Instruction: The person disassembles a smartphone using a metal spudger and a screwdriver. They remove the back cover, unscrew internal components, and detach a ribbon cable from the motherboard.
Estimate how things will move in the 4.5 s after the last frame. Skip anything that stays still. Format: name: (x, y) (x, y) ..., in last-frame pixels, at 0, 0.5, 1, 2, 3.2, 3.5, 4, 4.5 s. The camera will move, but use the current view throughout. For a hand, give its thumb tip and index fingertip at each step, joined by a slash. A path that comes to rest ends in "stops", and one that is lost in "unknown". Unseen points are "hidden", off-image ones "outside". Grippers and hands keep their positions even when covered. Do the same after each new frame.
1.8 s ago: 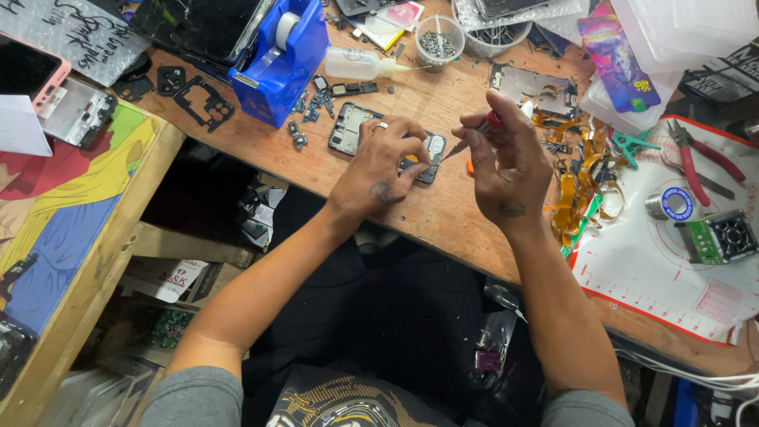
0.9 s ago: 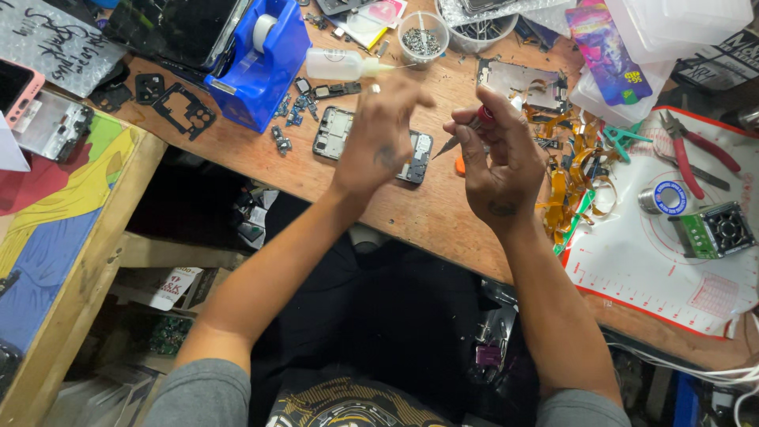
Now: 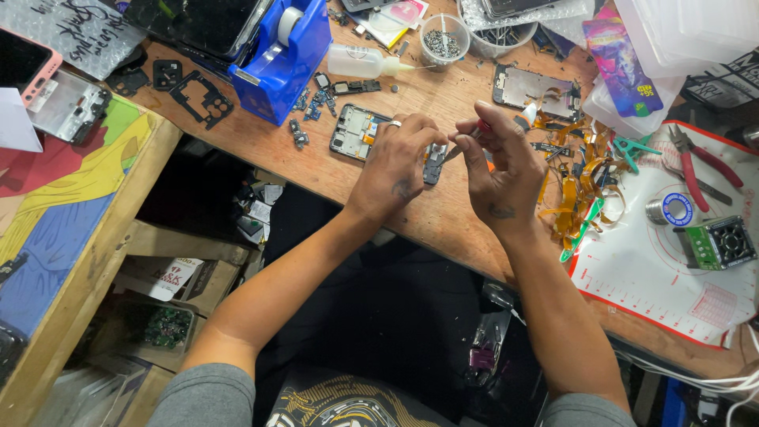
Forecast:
red-capped precision screwdriver: (464, 144) (463, 145) (466, 141) (490, 133) (505, 129) (494, 145) (473, 142) (440, 156)
opened smartphone chassis: (375, 140) (376, 142) (377, 141) (387, 133) (365, 131) (365, 131) (393, 141) (400, 145)
left hand: (426, 154)/(447, 141) (425, 152)/(444, 141) (425, 153)/(445, 141) (440, 171)/(438, 166) (441, 131)/(429, 127) (460, 34)/(451, 28) (410, 143)/(421, 122) (404, 161)/(420, 121)
right hand: (462, 139)/(480, 107) (456, 143)/(474, 110) (464, 140)/(483, 101) (483, 129)/(512, 91) (493, 121)/(525, 81) (482, 132)/(506, 88) (466, 142)/(472, 110) (518, 210)/(527, 201)

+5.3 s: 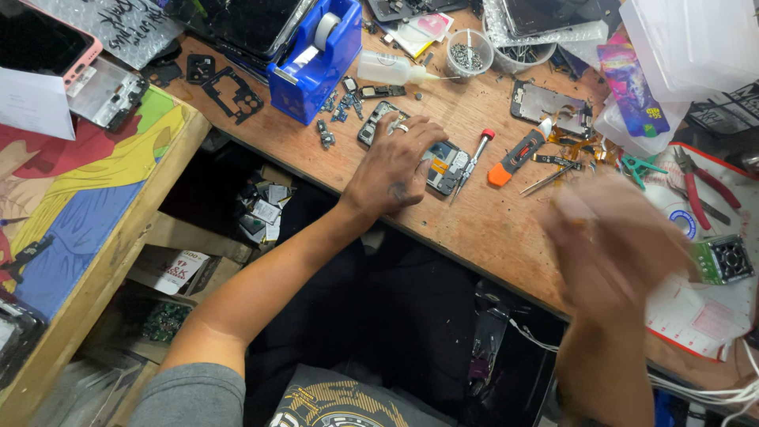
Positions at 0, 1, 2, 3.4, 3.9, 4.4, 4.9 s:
black plastic speaker cover: (453, 172) (453, 172) (453, 172) (439, 178) (484, 142) (447, 164) (362, 91)
left hand: (424, 165)/(441, 133) (423, 161)/(429, 130) (421, 152)/(425, 142) (427, 158)/(431, 146) (426, 151)/(431, 142) (441, 158)/(437, 145) (361, 93)/(348, 82)
right hand: (515, 203)/(518, 192) (472, 174)/(454, 162) (457, 192)/(442, 172) (452, 176)/(443, 155) (495, 139)/(504, 114) (462, 169)/(470, 147) (460, 164)/(461, 153)

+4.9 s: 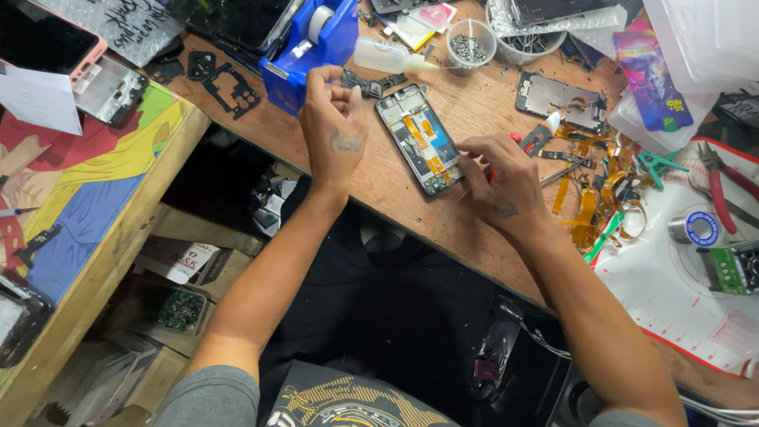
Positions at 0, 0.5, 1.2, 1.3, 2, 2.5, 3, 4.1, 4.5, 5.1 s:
opened smartphone chassis: (420, 140) (423, 142) (433, 135) (434, 136) (436, 133) (431, 133) stops
left hand: (360, 87)/(347, 75) (403, 121)/(403, 111) (420, 111)/(414, 111) (419, 112)/(414, 112) (435, 101)/(424, 104) (443, 135)/(437, 120) (444, 134)/(433, 120) (444, 135)/(437, 114) (443, 134)/(436, 113) (439, 131)/(435, 115)
right hand: (462, 158)/(463, 147) (458, 169)/(460, 157) (450, 177)/(447, 165) (450, 176)/(447, 165) (450, 176)/(447, 166) (450, 174)/(447, 164) (445, 176)/(447, 165) (438, 178)/(441, 165) (436, 181)/(434, 170) (453, 168)/(458, 159)

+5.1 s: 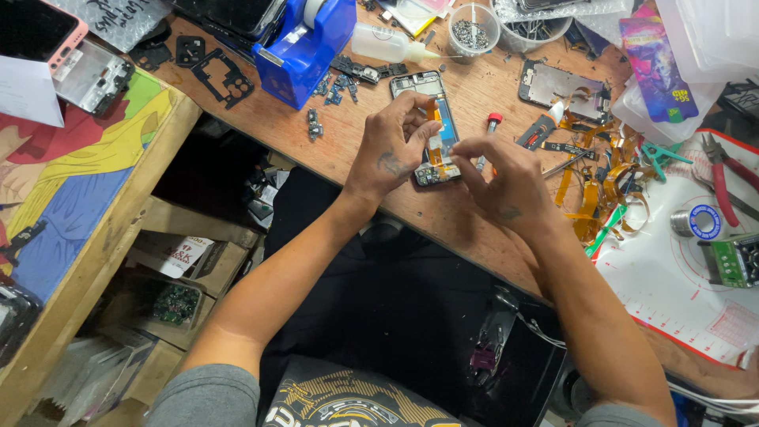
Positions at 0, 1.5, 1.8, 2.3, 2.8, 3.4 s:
right hand: (454, 162)/(458, 152) (439, 192)/(444, 177) (444, 189)/(440, 176) (449, 191)/(439, 174) (454, 196)/(441, 178) (450, 157)/(447, 145)

